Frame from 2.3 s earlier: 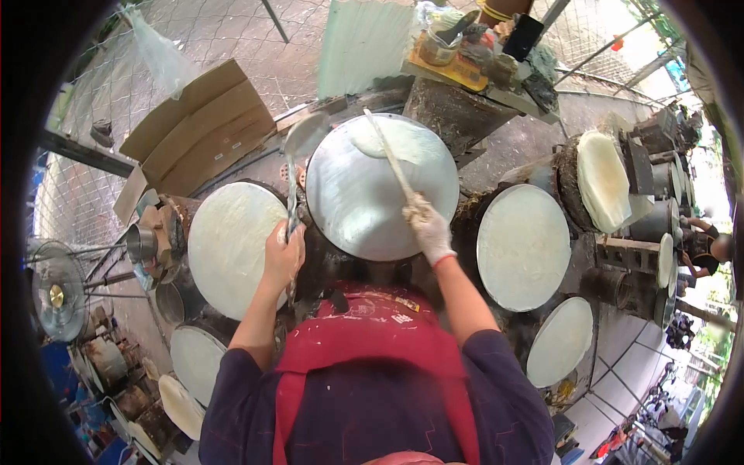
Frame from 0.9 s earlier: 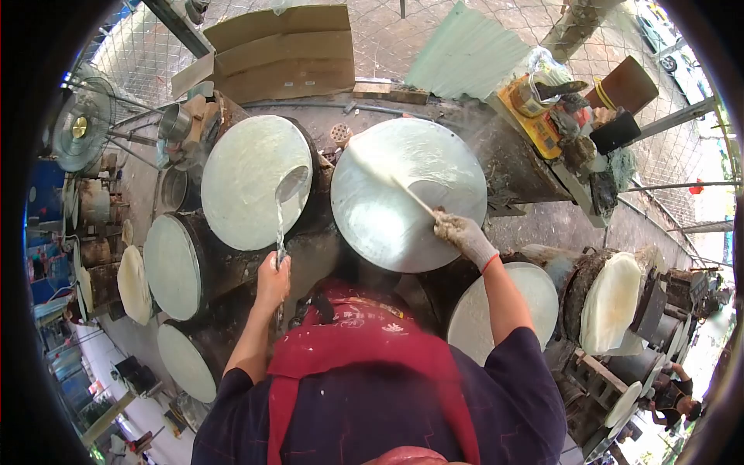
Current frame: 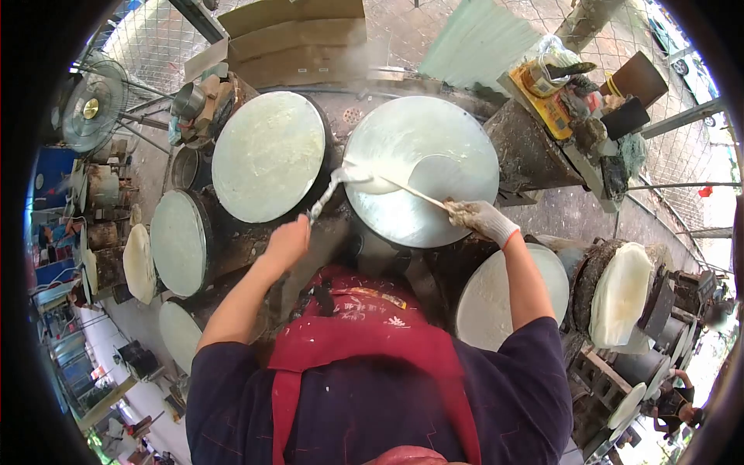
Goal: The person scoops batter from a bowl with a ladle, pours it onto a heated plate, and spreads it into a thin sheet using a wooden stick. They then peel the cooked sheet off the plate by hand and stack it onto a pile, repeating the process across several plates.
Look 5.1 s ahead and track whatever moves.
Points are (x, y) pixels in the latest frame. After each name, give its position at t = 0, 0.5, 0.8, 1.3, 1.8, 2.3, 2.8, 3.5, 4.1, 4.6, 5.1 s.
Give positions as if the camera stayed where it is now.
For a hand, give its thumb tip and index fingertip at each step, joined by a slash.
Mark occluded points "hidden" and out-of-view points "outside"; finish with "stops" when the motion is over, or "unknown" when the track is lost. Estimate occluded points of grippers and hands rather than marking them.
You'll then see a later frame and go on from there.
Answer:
metal ladle: (335, 183) (280, 169) (248, 192) (261, 209) (299, 217) (296, 220) (325, 217) (404, 172) (362, 209) (452, 271) (522, 289)
wooden spreading stick: (414, 192) (334, 219) (408, 202) (423, 216) (419, 229) (421, 142) (482, 244) (429, 263) (430, 265) (503, 377) (556, 371)
thin round cooked sheet: (498, 300) (498, 300) (498, 300) (498, 300) (498, 300) (498, 300) (498, 300) (498, 300) (498, 300) (511, 308) (509, 302)
left hand: (307, 228)/(300, 226) (266, 231)/(265, 231) (240, 240)/(240, 244) (264, 265)/(264, 270) (301, 278)/(302, 284) (300, 282)/(300, 287) (324, 275)/(321, 283) (397, 192)/(389, 194) (335, 212)/(338, 221) (392, 279)/(413, 303) (476, 286)/(480, 309)
right hand: (454, 217)/(448, 209) (336, 219)/(333, 222) (386, 240)/(383, 242) (407, 257)/(408, 260) (427, 278)/(435, 271) (442, 209)/(455, 196) (473, 265)/(467, 262) (417, 285)/(418, 277) (425, 270)/(421, 266) (486, 375)/(502, 371) (509, 363)/(513, 367)

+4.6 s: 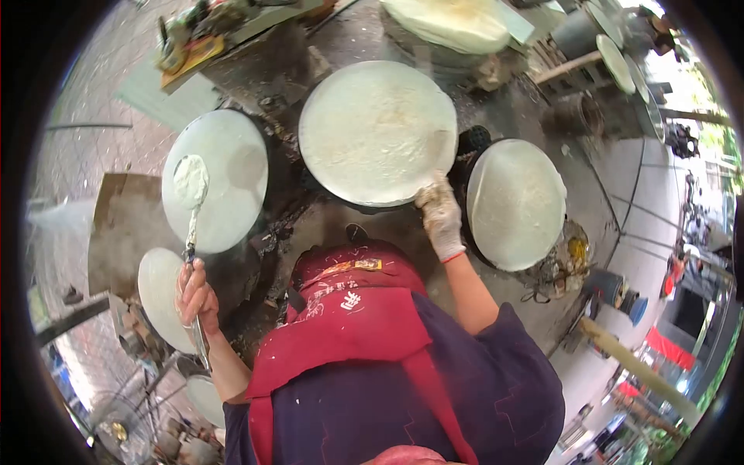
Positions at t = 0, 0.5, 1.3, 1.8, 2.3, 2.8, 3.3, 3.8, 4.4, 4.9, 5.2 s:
metal ladle: (193, 215) (228, 144) (375, 126) (481, 154) (401, 133) (355, 123) (271, 131) (222, 195) (268, 412) outside (401, 452)
wooden spreading stick: (438, 174) (480, 106) (608, 229) (588, 233) (495, 124) (603, 123) outside outside (481, 24) (322, 439) outside
thin round cooked sheet: (378, 134) (379, 133) (523, 198) (522, 209) (528, 209) (601, 234) (549, 51) outside (454, 10) stops
left hand: (181, 269)/(194, 263) (195, 200)/(216, 201) (315, 170)/(349, 178) (435, 191)/(469, 203) (361, 172)/(382, 187) (311, 165)/(335, 174) (250, 178)/(269, 184) (223, 269)/(240, 249) (306, 436)/(307, 430) outside (417, 452)/(418, 451)
right hand: (422, 195)/(430, 173) (438, 159)/(446, 157) (565, 245)/(570, 242) (557, 262)/(570, 267) (487, 175)/(510, 171) (623, 213)/(627, 198) outside (507, 6)/(508, 6) (470, 71)/(477, 61) (379, 429)/(363, 429) (400, 463)/(402, 457)

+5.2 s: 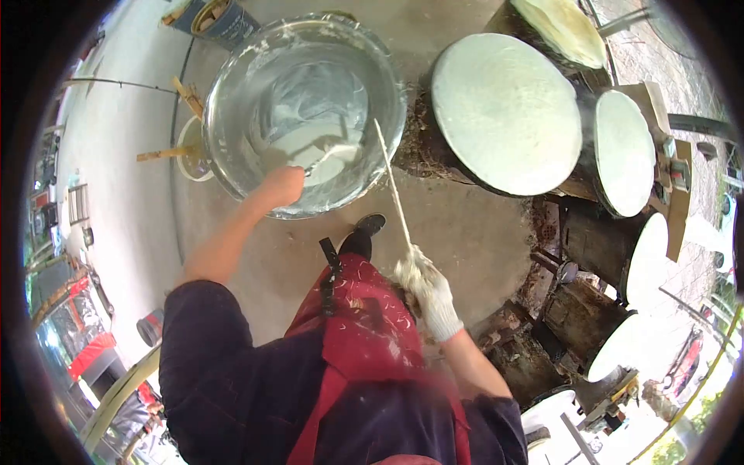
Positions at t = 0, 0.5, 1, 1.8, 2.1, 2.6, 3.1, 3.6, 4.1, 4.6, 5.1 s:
metal ladle: (327, 157) (310, 182) (292, 256) (165, 153) (187, 155) (517, 373) outside (539, 440) (586, 434) (592, 418) (596, 412)
wooden spreading stick: (393, 188) (320, 203) (319, 318) (493, 269) (503, 305) (499, 392) (478, 452) (518, 443) (524, 439) (544, 432) (543, 430)
left hand: (300, 183)/(297, 182) (311, 194)/(310, 205) (284, 268)/(288, 275) (168, 162)/(183, 172) (184, 185)/(208, 206) (492, 373)/(473, 381) (539, 461)/(531, 462) (533, 438)/(532, 434) (578, 429)/(577, 428) (587, 415)/(586, 413) (589, 411)/(587, 410)
right hand: (412, 259)/(407, 258) (324, 235)/(323, 242) (353, 378)/(345, 372) (439, 365)/(460, 339) (450, 359)/(462, 344) (446, 407)/(457, 403) (452, 449)/(455, 448) (507, 438)/(502, 439) (519, 432)/(518, 432) (529, 433)/(531, 431) (523, 438)/(525, 436)

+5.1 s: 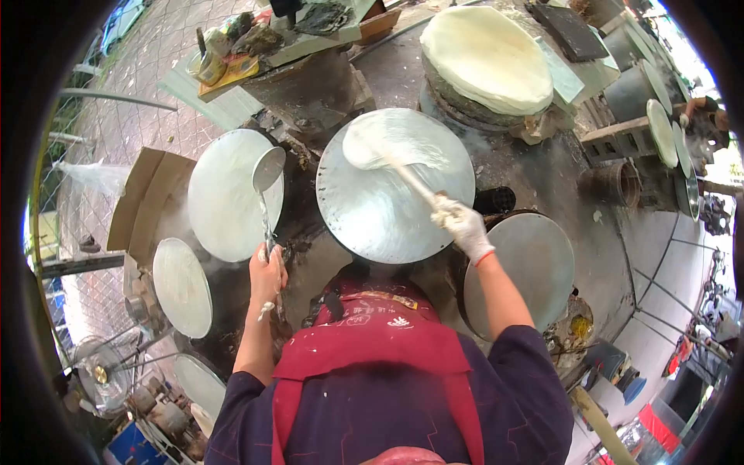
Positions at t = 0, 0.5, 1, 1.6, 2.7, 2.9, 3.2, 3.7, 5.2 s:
metal ladle: (263, 200) (258, 215) (273, 200) (320, 236) (224, 258) (242, 269) (255, 273) (258, 270) (360, 204)
wooden spreading stick: (403, 172) (409, 144) (381, 181) (393, 227) (409, 241) (370, 248) (432, 212) (437, 139) (413, 273)
left hand: (276, 245)/(279, 252) (276, 258)/(277, 266) (283, 243)/(278, 246) (302, 285)/(295, 285) (241, 300)/(249, 303) (261, 310)/(271, 312) (275, 314)/(283, 316) (277, 312)/(285, 313) (361, 224)/(359, 232)
right hand: (442, 217)/(438, 206) (453, 187)/(448, 180) (436, 207)/(428, 202) (444, 245)/(435, 234) (402, 273)/(407, 278) (402, 290)/(408, 292) (441, 263)/(443, 266) (467, 184)/(471, 191) (402, 290)/(401, 282)

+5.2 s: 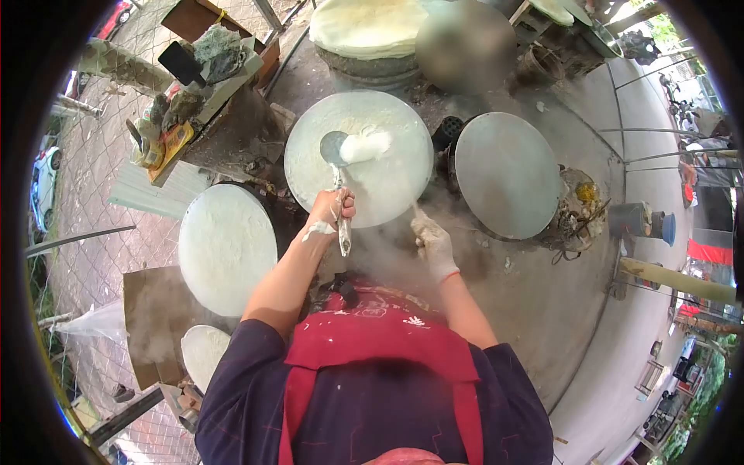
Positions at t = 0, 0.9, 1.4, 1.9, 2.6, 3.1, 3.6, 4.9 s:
metal ladle: (337, 172) (545, 148) (528, 125) (488, 135) (475, 184) (464, 224) (462, 215) (451, 283)
wooden spreading stick: (416, 209) (565, 185) (552, 173) (536, 155) (521, 160) (531, 143) (514, 166) (509, 202)
left hand: (348, 188)/(350, 196) (540, 162)/(538, 176) (529, 160)/(521, 155) (488, 188)/(489, 189) (491, 227)/(493, 232) (487, 264)/(490, 269) (479, 253)/(476, 258) (472, 325)/(471, 323)
right hand: (416, 228)/(412, 224) (553, 243)/(555, 233) (548, 216)/(547, 211) (547, 199)/(544, 194) (552, 197)/(545, 190) (561, 176)/(554, 168) (549, 178)/(540, 172) (508, 245)/(507, 247)

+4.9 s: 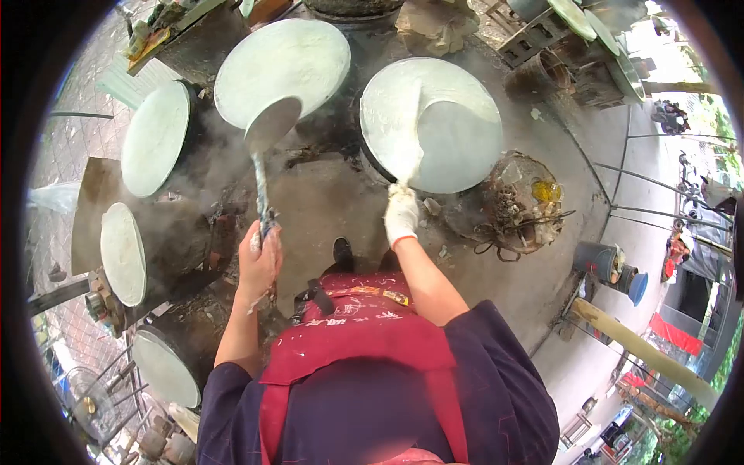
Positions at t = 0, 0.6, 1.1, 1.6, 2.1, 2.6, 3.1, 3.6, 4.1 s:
metal ladle: (259, 165) (251, 210) (320, 217) (336, 212) (332, 208) (343, 170) (357, 168) (399, 142) (424, 153)
wooden spreading stick: (410, 137) (461, 149) (444, 174) (471, 146) (504, 159) (490, 175) (476, 155) (481, 153) (455, 184)
left hand: (273, 228)/(279, 229) (277, 259)/(285, 261) (350, 264)/(353, 266) (370, 267)/(371, 268) (368, 264)/(370, 264) (369, 233)/(371, 237) (379, 230)/(381, 232) (409, 186)/(407, 198) (430, 174)/(430, 181)
right hand: (395, 186)/(398, 191) (454, 197)/(446, 205) (476, 215)/(475, 218) (497, 195)/(492, 189) (511, 181)/(512, 163) (494, 206)/(490, 193) (495, 190)/(491, 179) (506, 180)/(500, 169) (471, 231)/(468, 218)

